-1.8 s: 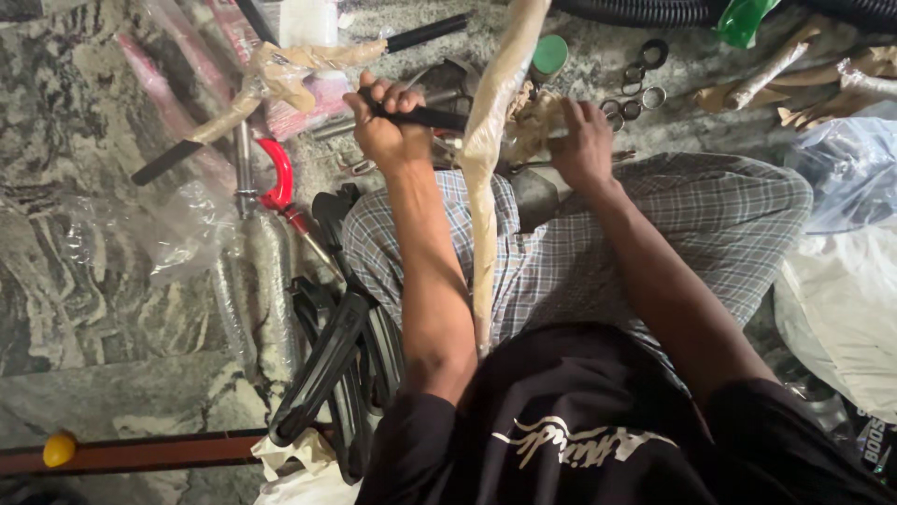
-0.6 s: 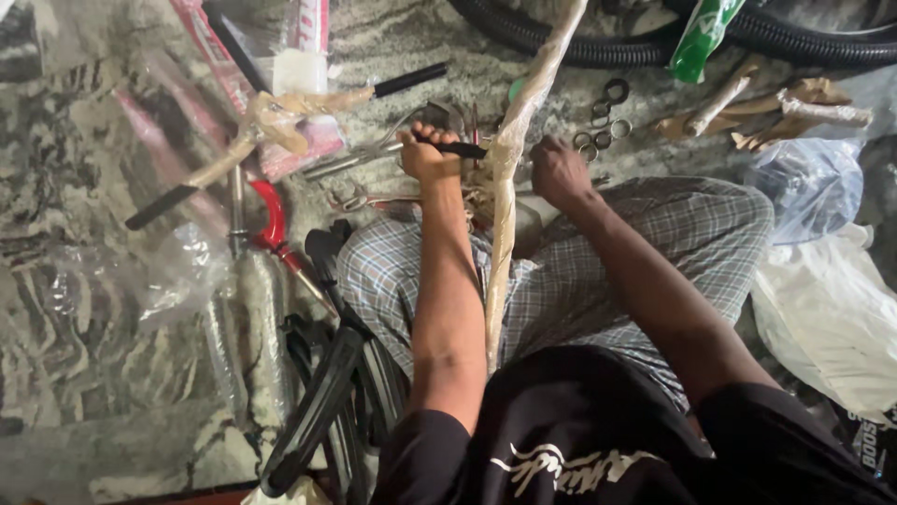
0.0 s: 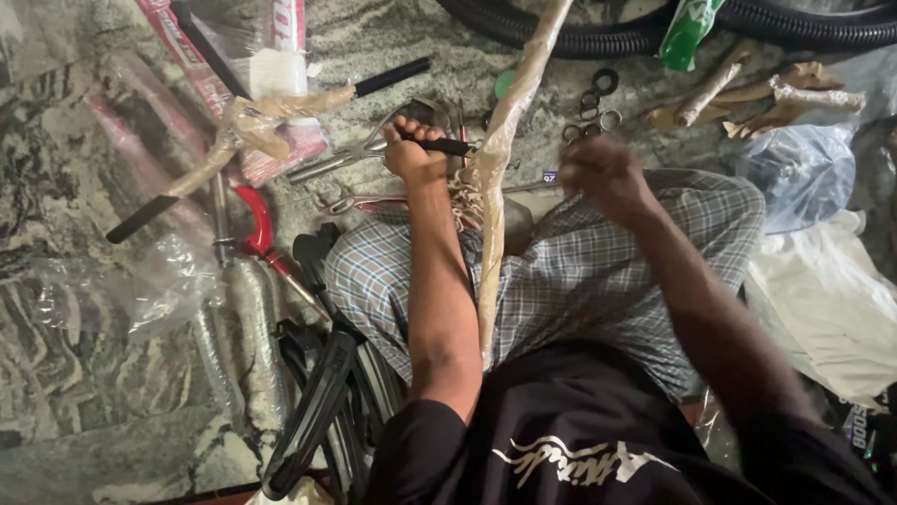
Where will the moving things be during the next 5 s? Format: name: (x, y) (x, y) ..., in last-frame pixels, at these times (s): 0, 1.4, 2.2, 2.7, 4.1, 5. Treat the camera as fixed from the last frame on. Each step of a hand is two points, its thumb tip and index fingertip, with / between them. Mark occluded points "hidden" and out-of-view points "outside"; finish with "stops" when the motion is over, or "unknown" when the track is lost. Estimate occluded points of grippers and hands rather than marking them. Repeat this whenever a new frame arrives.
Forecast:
paper-wrapped handlebar with black stem: (492, 154) (492, 158) (495, 157) (504, 160) stops
right hand: (566, 168)/(562, 166) (548, 182)/(546, 170) (553, 166)/(546, 165) (524, 154)/(532, 149) (535, 172)/(538, 162) (529, 176)/(525, 172)

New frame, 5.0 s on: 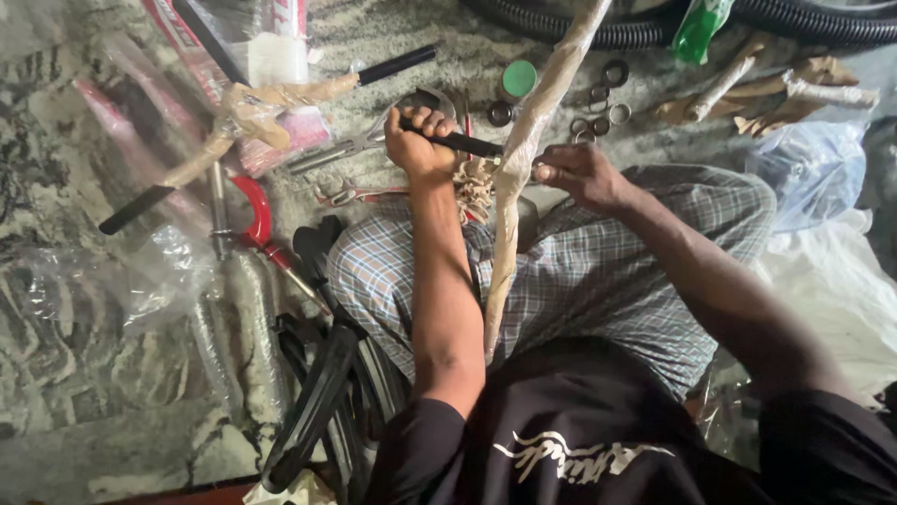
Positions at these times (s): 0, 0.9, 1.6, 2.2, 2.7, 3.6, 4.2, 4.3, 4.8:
silver wrench: hidden (623, 95) (544, 170) (543, 170) (539, 203) (534, 203) (552, 164) (537, 196) (568, 143)
right hand: (538, 178)/(532, 173) (630, 136)/(632, 105) (549, 179)/(560, 170) (544, 173)/(543, 163) (530, 235)/(544, 198) (522, 247)/(526, 233) (579, 149)/(576, 140) (539, 218)/(544, 209) (607, 91)/(608, 92)

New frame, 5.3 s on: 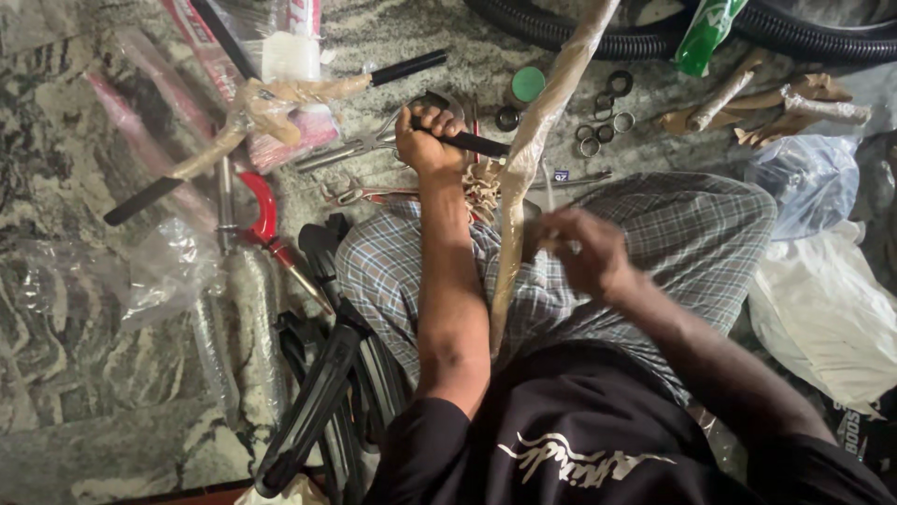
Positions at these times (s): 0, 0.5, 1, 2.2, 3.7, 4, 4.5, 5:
paper-wrapped handlebar with black stem: (520, 163) (512, 157) (518, 160) (524, 156) (529, 160) (530, 158) (536, 165) (538, 167)
silver wrench: (549, 196) (538, 194) (562, 154) hidden (567, 137) (544, 190) (571, 146) (572, 145)
right hand: (556, 239)/(548, 226) (538, 228)/(535, 219) (623, 115)/(591, 123) (585, 153)/(579, 171) (596, 96)/(594, 81) (556, 192)/(552, 188) (589, 125)/(587, 116) (582, 143)/(585, 135)

